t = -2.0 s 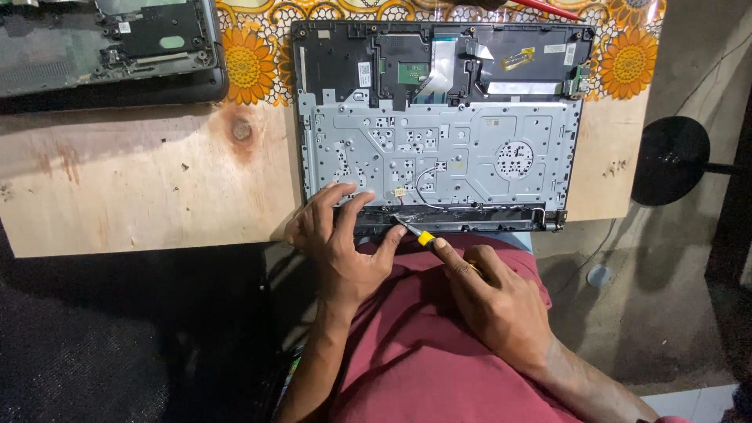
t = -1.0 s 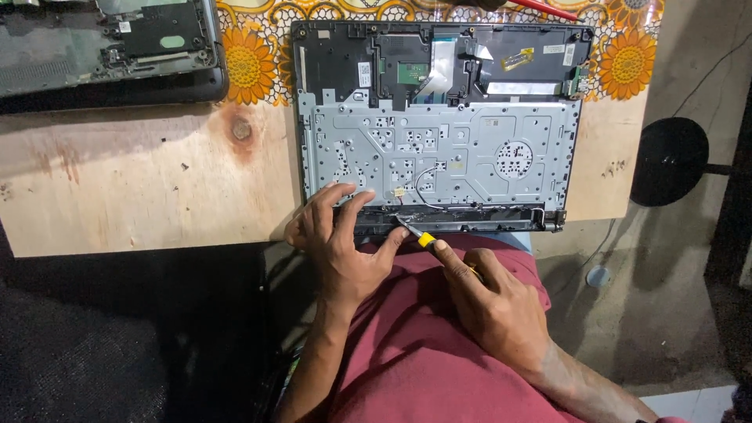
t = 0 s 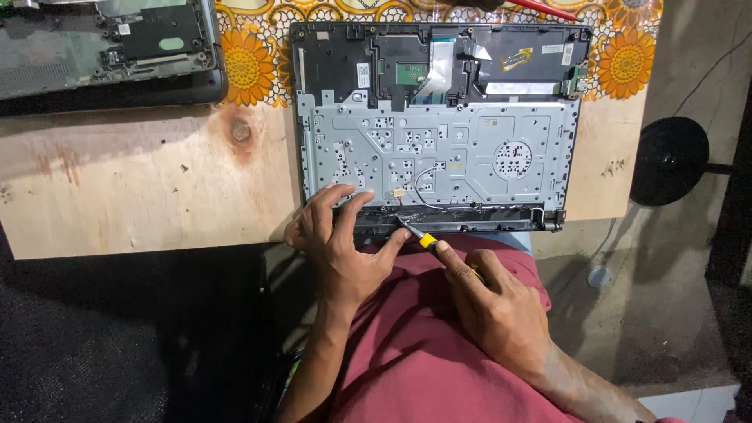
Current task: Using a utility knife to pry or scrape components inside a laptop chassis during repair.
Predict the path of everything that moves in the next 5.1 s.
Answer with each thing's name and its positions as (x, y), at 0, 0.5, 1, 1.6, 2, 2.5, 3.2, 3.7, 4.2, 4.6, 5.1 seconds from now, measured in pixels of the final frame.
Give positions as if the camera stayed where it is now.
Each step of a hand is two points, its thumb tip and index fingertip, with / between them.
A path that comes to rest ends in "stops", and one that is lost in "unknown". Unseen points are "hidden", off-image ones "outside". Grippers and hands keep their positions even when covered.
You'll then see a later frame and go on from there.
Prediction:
yellow utility knife: (431, 243) (432, 245) (428, 241) (430, 248) (423, 245) (425, 245) (433, 244) (456, 245) stops
left hand: (405, 225)/(372, 199) (403, 227)/(372, 201) (404, 227)/(373, 198) (404, 232)/(373, 199) (400, 233)/(372, 197) (403, 231)/(371, 197) (411, 229)/(374, 198) (429, 237)/(378, 197) (443, 238)/(383, 190) stops
right hand: (458, 277)/(441, 246) (455, 280)/(442, 248) (457, 283)/(437, 245) (453, 283)/(440, 251) (448, 283)/(430, 247) (452, 280)/(432, 246) (458, 279)/(441, 249) (486, 277)/(472, 237) (484, 275)/(469, 239) (481, 273)/(470, 237) (475, 269)/(464, 235)

